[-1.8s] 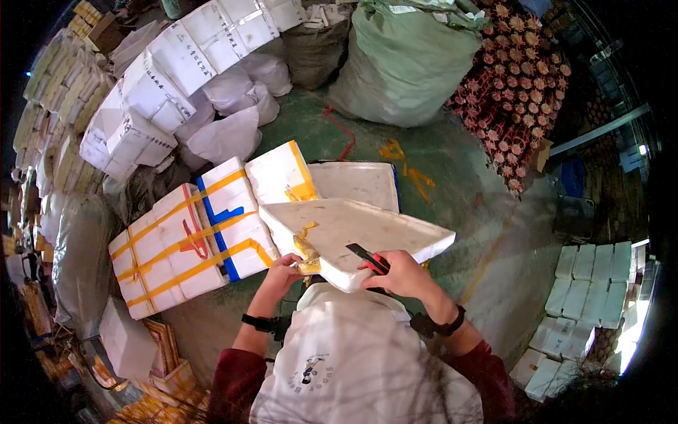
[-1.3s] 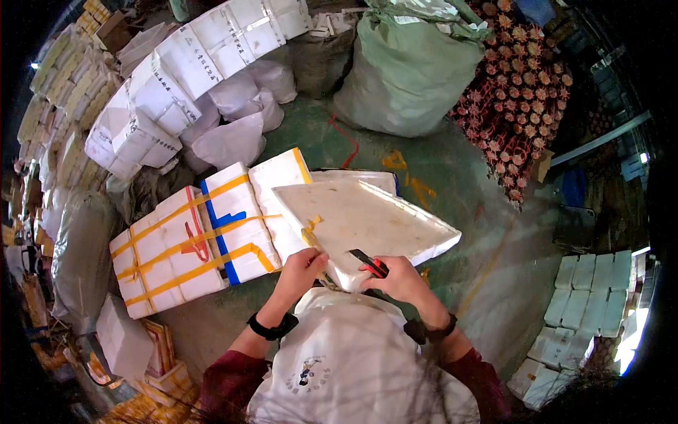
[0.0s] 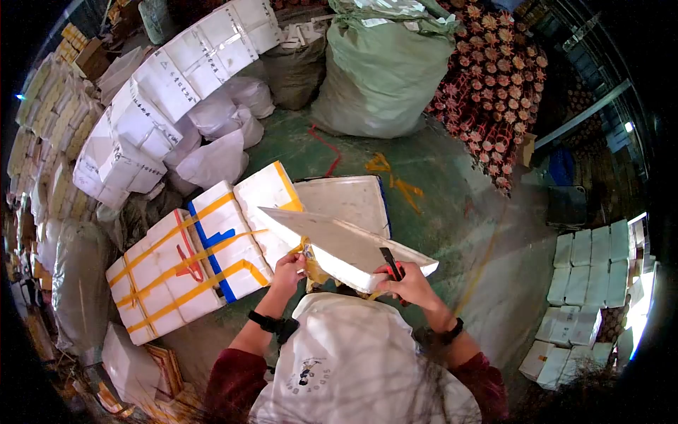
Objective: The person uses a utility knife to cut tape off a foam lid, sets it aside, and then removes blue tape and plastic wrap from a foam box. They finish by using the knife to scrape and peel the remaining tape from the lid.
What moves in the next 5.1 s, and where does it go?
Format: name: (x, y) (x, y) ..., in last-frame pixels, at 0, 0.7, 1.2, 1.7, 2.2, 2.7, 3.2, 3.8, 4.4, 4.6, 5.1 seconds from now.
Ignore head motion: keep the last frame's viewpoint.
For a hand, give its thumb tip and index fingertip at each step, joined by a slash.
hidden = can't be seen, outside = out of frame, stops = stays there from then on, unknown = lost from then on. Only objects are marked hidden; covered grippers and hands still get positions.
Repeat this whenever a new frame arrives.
red and black utility knife: (393, 266) (387, 284) (410, 255) (434, 217) (474, 221) (519, 234) (522, 196) (427, 174) (490, 374) (497, 408) outside
stained white foam lid: (345, 244) (354, 257) (340, 227) (359, 211) (364, 202) (385, 211) (418, 163) (342, 195) (356, 353) (401, 375) (474, 392)
tangle of yellow tape: (312, 268) (316, 286) (333, 252) (335, 234) (285, 215) (238, 249) (200, 279) (307, 417) outside (507, 422) (546, 383)
left hand: (303, 257)/(305, 258) (310, 262)/(314, 270) (312, 256)/(311, 251) (345, 271)/(335, 267) (266, 245)/(268, 245) (208, 283)/(206, 277) (162, 313)/(166, 308) outside outside (529, 415)/(529, 416) (563, 370)/(563, 370)
right hand: (378, 286)/(377, 276) (380, 302)/(377, 292) (391, 265)/(392, 257) (420, 206)/(425, 205) (473, 206)/(471, 207) (520, 218)/(517, 209) (517, 186)/(514, 176) (415, 189)/(410, 175) (487, 374)/(483, 376) (502, 401)/(494, 405) (526, 420)/(521, 423)

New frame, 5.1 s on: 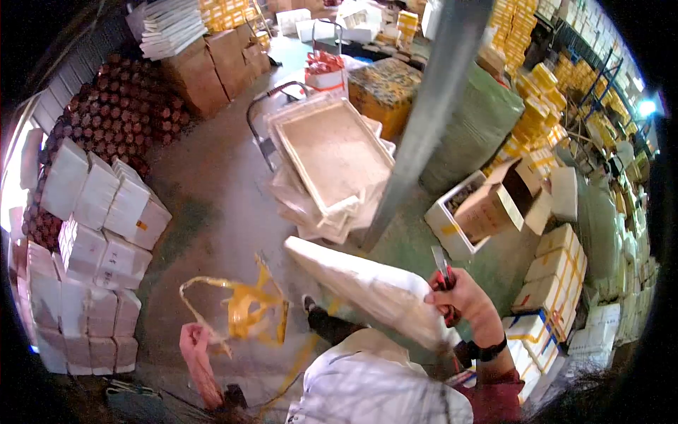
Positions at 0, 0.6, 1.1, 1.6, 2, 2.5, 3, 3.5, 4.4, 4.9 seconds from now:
red and black utility knife: (447, 286) (285, 85) (229, 140) (220, 138) (229, 93) (237, 90) (268, 76) (284, 73) (265, 65) (246, 76)
stained white foam lid: (376, 291) (323, 127) (334, 116) (327, 145) stops
tangle of yellow tape: (246, 306) (158, 281) (135, 199) (164, 143) (189, 51) outside (293, 0) (307, 5) (318, 73) (311, 46)
left hand: (205, 332)/(201, 329) (132, 286)/(131, 286) (124, 187)/(123, 186) (150, 137)/(149, 135) (188, 41)/(189, 40) outside outside outside (325, 78)/(324, 80) (317, 54)/(321, 52)
right hand: (425, 299)/(433, 292) (276, 76)/(289, 71) (228, 139)/(229, 137) (216, 138)/(221, 137) (223, 93)/(229, 95) (234, 87)/(236, 91) (265, 75)/(267, 78) (279, 72)/(280, 75) (264, 63)/(263, 66) (247, 72)/(244, 77)

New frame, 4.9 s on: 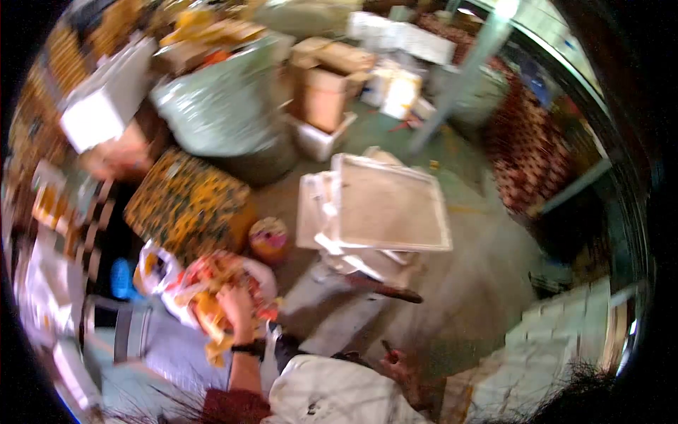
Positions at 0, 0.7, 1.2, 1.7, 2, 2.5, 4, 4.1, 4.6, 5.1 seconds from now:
red and black utility knife: (391, 353) hidden hidden hidden (511, 208) hidden (480, 131) (481, 128) (485, 96) (482, 86)
foam lid with blue tape: (426, 113) (426, 113) (426, 113) (426, 113) (426, 113) (426, 113) (429, 109) (436, 103) (464, 87) (467, 81)
left hand: (239, 288)/(227, 284) (440, 340)/(438, 338) (516, 275)/(514, 275) (494, 203)/(490, 207) (487, 170)/(483, 174) (491, 124)/(488, 126) (431, 116)/(431, 116) (439, 110)/(439, 110) (465, 88)/(464, 87) (466, 77)/(465, 76)
right hand: (382, 361)/(387, 359) (444, 376)/(443, 376) (497, 321)/(496, 322) (510, 260)/(509, 261) (509, 212)/(509, 212) (507, 182)/(507, 184) (478, 129)/(478, 133) (479, 126)/(479, 130) (484, 94)/(484, 97) (482, 86)/(482, 87)

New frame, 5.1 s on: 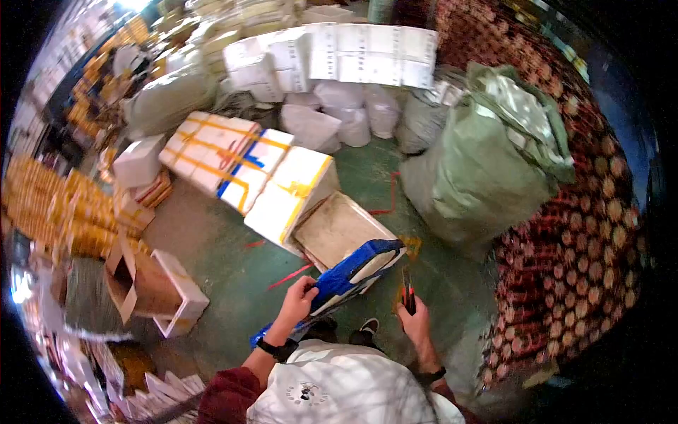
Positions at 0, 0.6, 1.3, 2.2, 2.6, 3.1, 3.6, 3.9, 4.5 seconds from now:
red and black utility knife: (408, 296) (311, 252) (261, 183) (228, 143) (218, 149) (221, 151) (222, 163) (229, 159) (224, 151)
foam lid with blue tape: (339, 284) (209, 180) (244, 190) (228, 148) (221, 151) (218, 152) (224, 169) (227, 166) (239, 112)
left hand: (315, 290)/(312, 285) (173, 206)/(177, 207) (222, 182)/(225, 183) (212, 146)/(214, 149) (206, 151)/(208, 140) (205, 153)/(208, 146) (214, 162)/(215, 162) (218, 157)/(217, 158) (221, 133)/(219, 136)
right hand: (399, 305)/(402, 306) (303, 261)/(306, 261) (256, 192)/(264, 182) (227, 148)/(232, 139) (219, 154)/(222, 147) (218, 154)/(224, 151) (220, 166)/(225, 165) (225, 161)/(232, 162) (216, 152)/(223, 154)

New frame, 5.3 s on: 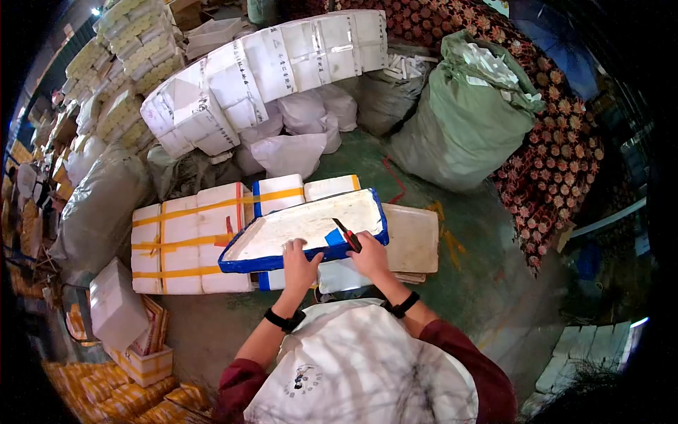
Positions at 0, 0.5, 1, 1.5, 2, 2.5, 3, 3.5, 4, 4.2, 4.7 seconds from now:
red and black utility knife: (350, 236) (380, 238) (398, 237) (407, 235) (391, 225) (385, 227) (385, 223) (393, 229) (382, 224) (381, 223) (387, 223)
foam lid with blue tape: (305, 231) (325, 237) (336, 262) (344, 244) (340, 238) (340, 236) (339, 229) (339, 223) stops
left hand: (322, 252)/(309, 250) (349, 253)/(348, 248) (371, 255)/(371, 251) (374, 236)/(378, 232) (370, 232)/(375, 225) (371, 226)/(374, 221) (368, 219)/(371, 217) (367, 210)/(367, 210) (365, 209)/(368, 207) (365, 207)/(367, 205) (364, 204)/(363, 202)
right hand: (348, 253)/(355, 242) (374, 252)/(381, 235) (390, 245)/(393, 243) (405, 237)/(408, 242) (389, 229)/(394, 240) (383, 230)/(388, 237) (382, 229)/(383, 236) (391, 234)/(392, 240) (378, 225)/(378, 231) (377, 225)/(377, 230) (385, 225)/(384, 231)

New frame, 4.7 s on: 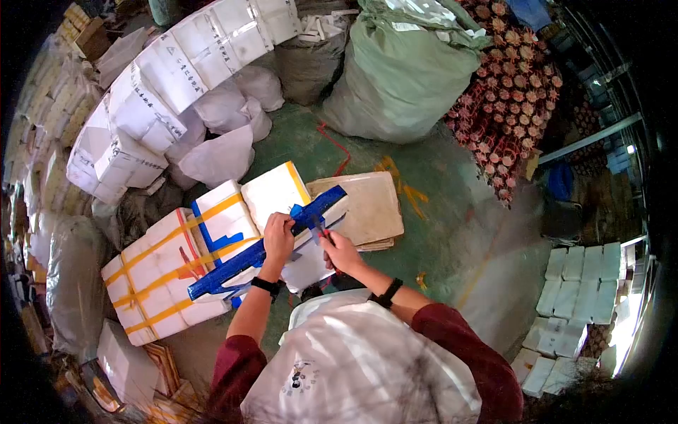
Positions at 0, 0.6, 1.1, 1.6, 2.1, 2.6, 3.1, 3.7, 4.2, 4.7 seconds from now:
red and black utility knife: (323, 233) (316, 199) (315, 191) (320, 196) (325, 209) (332, 214) (330, 214) (329, 213) (223, 284) (225, 276)
foam lid with blue tape: (269, 248) (268, 245) (269, 241) (270, 252) (267, 266) (271, 269) (265, 273) (262, 274) (265, 278) (268, 279)
strip of blue tape: hidden (287, 224) (254, 243) (220, 270) (210, 318) (215, 323) (245, 344) (249, 336) (251, 333) (255, 334)
left hand: (291, 221)/(289, 220) (287, 225)/(285, 224) (239, 234)/(242, 238) (196, 267)/(200, 265) (183, 324)/(180, 334) (186, 328)/(181, 331) (216, 306)/(214, 306) (217, 311)/(214, 308) (224, 304)/(219, 306) (226, 304)/(221, 304)
right hand: (321, 237)/(323, 242) (307, 208)/(317, 192) (308, 203)/(319, 192) (310, 208)/(322, 196) (316, 221)/(326, 209) (321, 228)/(332, 216) (319, 226)/(331, 214) (312, 221)/(321, 210) (223, 297)/(225, 285) (223, 290)/(227, 279)

